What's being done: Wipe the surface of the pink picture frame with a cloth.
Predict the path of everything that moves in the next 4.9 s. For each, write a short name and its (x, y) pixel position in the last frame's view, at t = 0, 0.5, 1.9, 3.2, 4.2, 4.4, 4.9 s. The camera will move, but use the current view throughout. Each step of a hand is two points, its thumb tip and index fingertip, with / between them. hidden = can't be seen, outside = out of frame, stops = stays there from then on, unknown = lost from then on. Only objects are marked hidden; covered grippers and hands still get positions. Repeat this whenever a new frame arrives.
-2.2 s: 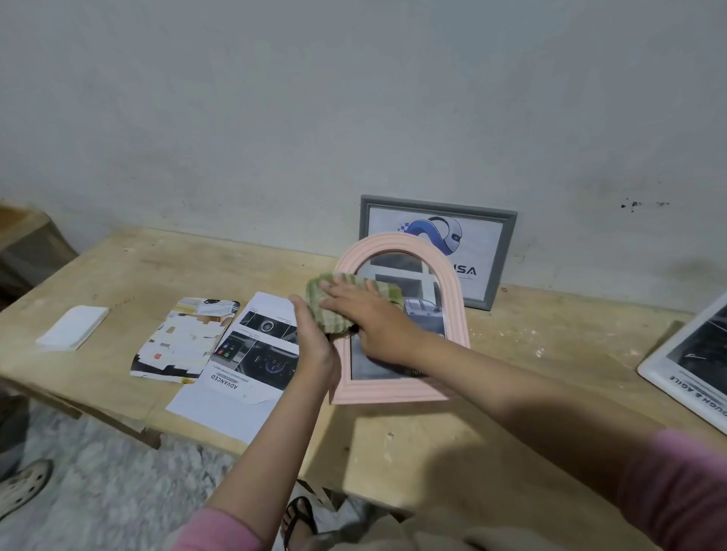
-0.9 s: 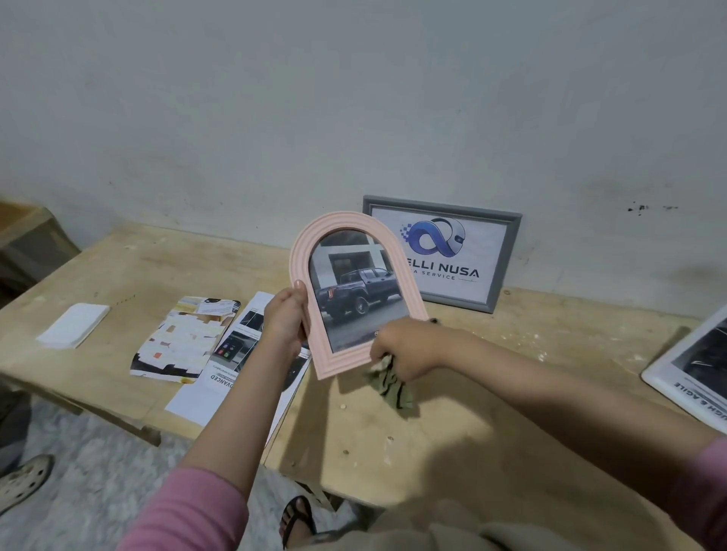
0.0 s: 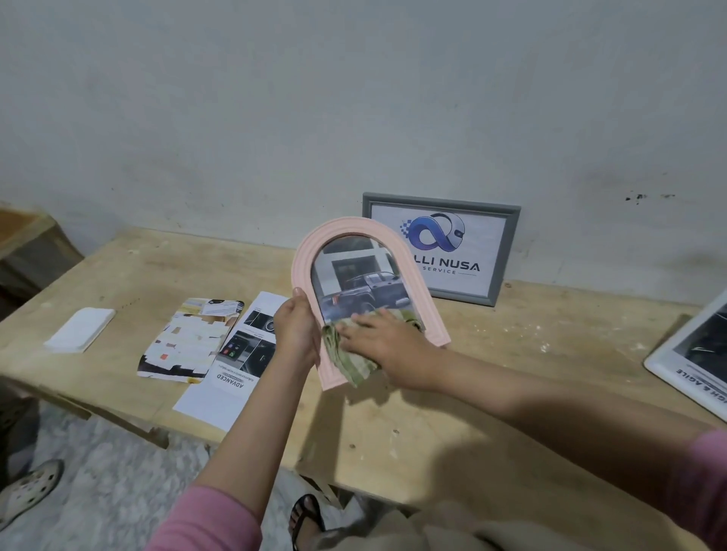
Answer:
pink arched picture frame: (366, 298) (382, 304) (386, 318) (373, 285) (383, 302) (383, 304) (332, 279)
green striped cloth: (358, 348) (380, 360) (388, 273) (375, 334) (407, 190) (404, 221) (410, 290)
left hand: (297, 288)/(319, 302) (316, 291)/(323, 318) (321, 292)/(324, 319) (304, 277)/(318, 295) (311, 280)/(318, 306) (310, 280)/(315, 309) (263, 283)/(288, 297)
right hand: (387, 348)/(344, 337) (402, 362)/(383, 367) (423, 294)/(397, 266) (400, 333)/(359, 337) (417, 226)/(411, 184) (449, 261)/(410, 205) (443, 317)/(417, 279)

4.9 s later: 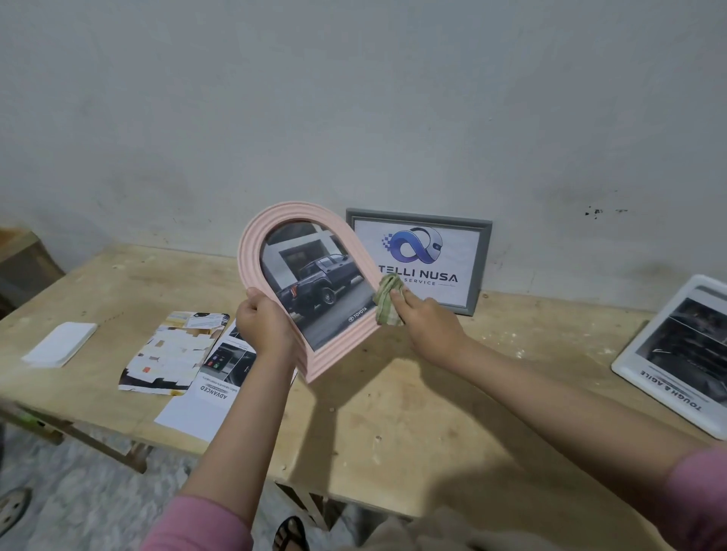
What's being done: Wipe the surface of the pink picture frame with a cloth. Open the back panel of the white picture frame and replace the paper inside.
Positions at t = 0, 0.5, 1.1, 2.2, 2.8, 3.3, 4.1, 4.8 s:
pink arched picture frame: (315, 287) (312, 300) (240, 316) (252, 294) (420, 291) (546, 295) (550, 279) (554, 270)
green striped cloth: (390, 299) (402, 321) (330, 289) hidden (304, 279) stops
left hand: (248, 291)/(273, 305) (248, 298)/(265, 321) (182, 313)/(189, 332) (209, 278)/(208, 291) (370, 294)/(374, 296) (490, 297)/(492, 300) (503, 282)/(505, 280) (531, 312)/(519, 306)
right hand: (421, 323)/(395, 288) (411, 304)/(416, 300) (329, 282)/(332, 278) (302, 269)/(294, 275) (473, 282)/(461, 283) (616, 291)/(607, 288) (608, 277)/(604, 272) (625, 336)/(618, 330)

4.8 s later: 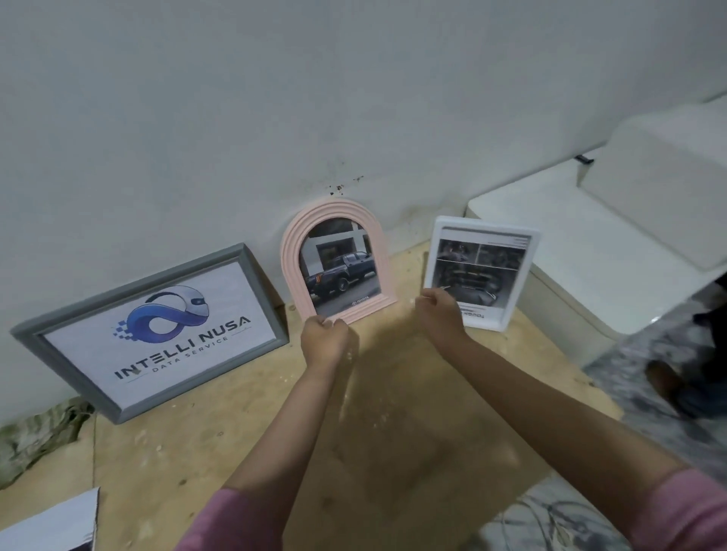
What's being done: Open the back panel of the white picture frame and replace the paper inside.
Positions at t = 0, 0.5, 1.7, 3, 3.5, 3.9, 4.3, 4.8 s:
white picture frame: (478, 274) (471, 281) (384, 396) (332, 468) (329, 470) (330, 472) (332, 476) (332, 482)
brown back panel with stand: hidden hidden (397, 411) (327, 490) (325, 489) (325, 490) (327, 494) (325, 499)
left hand: (338, 323)/(326, 318) (442, 274)/(419, 265) (319, 424)/(331, 425) (289, 507)/(260, 479) (272, 477)/(257, 463) (249, 462)/(249, 459) (245, 468)/(245, 469) (242, 468)/(229, 473)
right hand: (420, 303)/(413, 297) (537, 292)/(542, 288) (436, 430)/(420, 431) (381, 491)/(383, 445) (394, 525)/(381, 440) stops

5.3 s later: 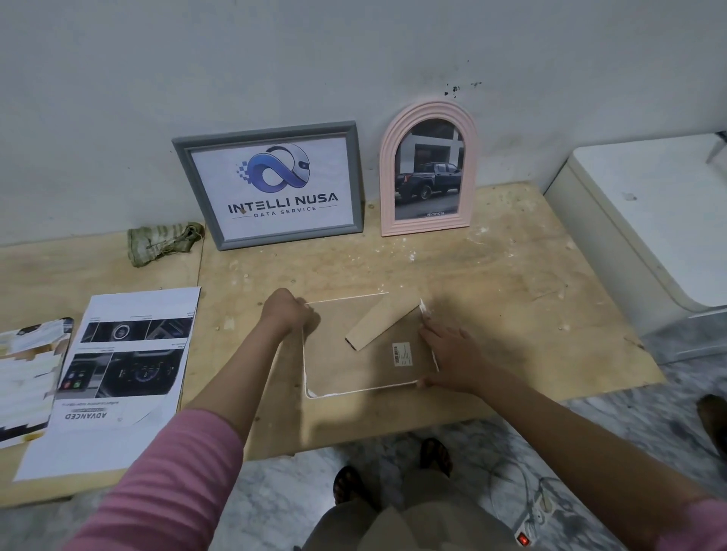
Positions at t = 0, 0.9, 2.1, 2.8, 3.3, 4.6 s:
white picture frame: (366, 345) (365, 339) (364, 331) (369, 331) (367, 329) (362, 331)
brown back panel with stand: (366, 344) (366, 337) (361, 330) (360, 329) (360, 328) (355, 323)
left hand: (306, 310)/(299, 316) (298, 374)/(319, 333) (341, 365)/(327, 376) (310, 364)/(316, 383) (312, 371)/(312, 384) (301, 367)/(296, 362)
right hand: (414, 384)/(420, 321) (408, 383)/(418, 325) (411, 374)/(418, 297) (414, 372)/(412, 290) (413, 371)/(414, 292) (395, 355)/(415, 310)

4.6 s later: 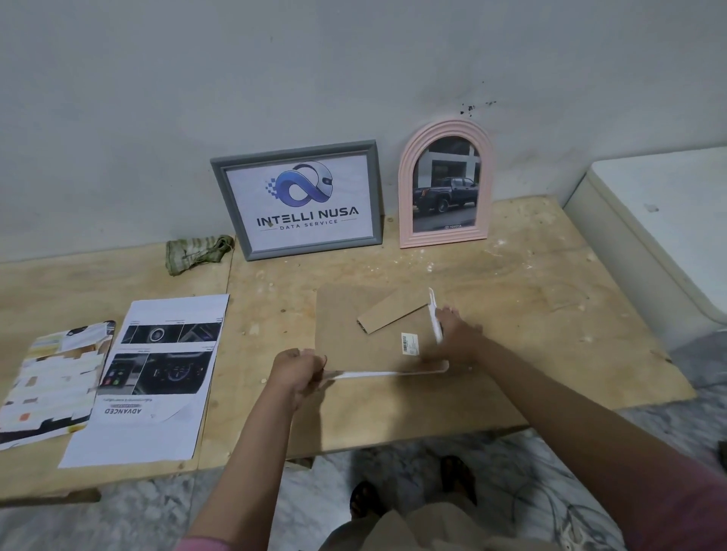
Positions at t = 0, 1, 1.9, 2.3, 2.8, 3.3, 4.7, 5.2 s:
white picture frame: (381, 337) (412, 332) stops
brown back panel with stand: (374, 329) (411, 317) (531, 315) (543, 317) (556, 315) stops
dark car photo sheet: hidden hidden (430, 324) (430, 324) (430, 324) (419, 324) (418, 323) (416, 311)
left hand: (321, 369)/(316, 363) (381, 356)/(371, 356) (515, 338)/(519, 340) (534, 349)/(522, 346) (480, 331)/(468, 323) (405, 335)/(373, 309) (397, 332)/(362, 296) (363, 316)/(366, 313)
right hand: (413, 362)/(433, 319) (474, 313)/(468, 310) (614, 324)/(619, 327) (596, 344)/(598, 321) (530, 325)/(527, 297) (441, 324)/(449, 300) (440, 341)/(443, 303) (446, 299)/(452, 289)

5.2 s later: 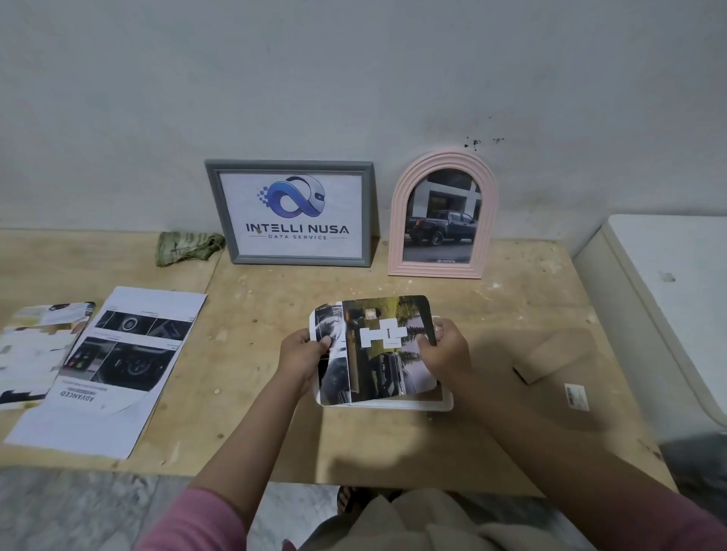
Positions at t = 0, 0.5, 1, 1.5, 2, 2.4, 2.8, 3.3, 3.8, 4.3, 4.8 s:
dark car photo sheet: (375, 350) (326, 354) (158, 364) (102, 357) (113, 361) stops
white patchwork-patterned sheet: (39, 353) (39, 353) (39, 353) (39, 353) (39, 353) (34, 361) (31, 357) outside (182, 305) (363, 358) (377, 360)
left hand: (327, 342)/(330, 340) (276, 388)/(280, 375) (114, 419)/(94, 413) (68, 412)/(63, 410) (28, 384)/outside (20, 387)/outside (11, 388)/outside outside (106, 314)/(90, 327) (297, 349)/(298, 333) (350, 377)/(334, 351)
right hand: (419, 338)/(426, 329) (366, 317)/(364, 309) (203, 309)/(198, 299) (152, 326)/(155, 307) (125, 324)/(130, 306) (56, 330)/(80, 305) (54, 329)/(66, 310) (44, 312)/(50, 309) (226, 276)/(227, 281) (412, 341)/(408, 343) (421, 364)/(432, 350)

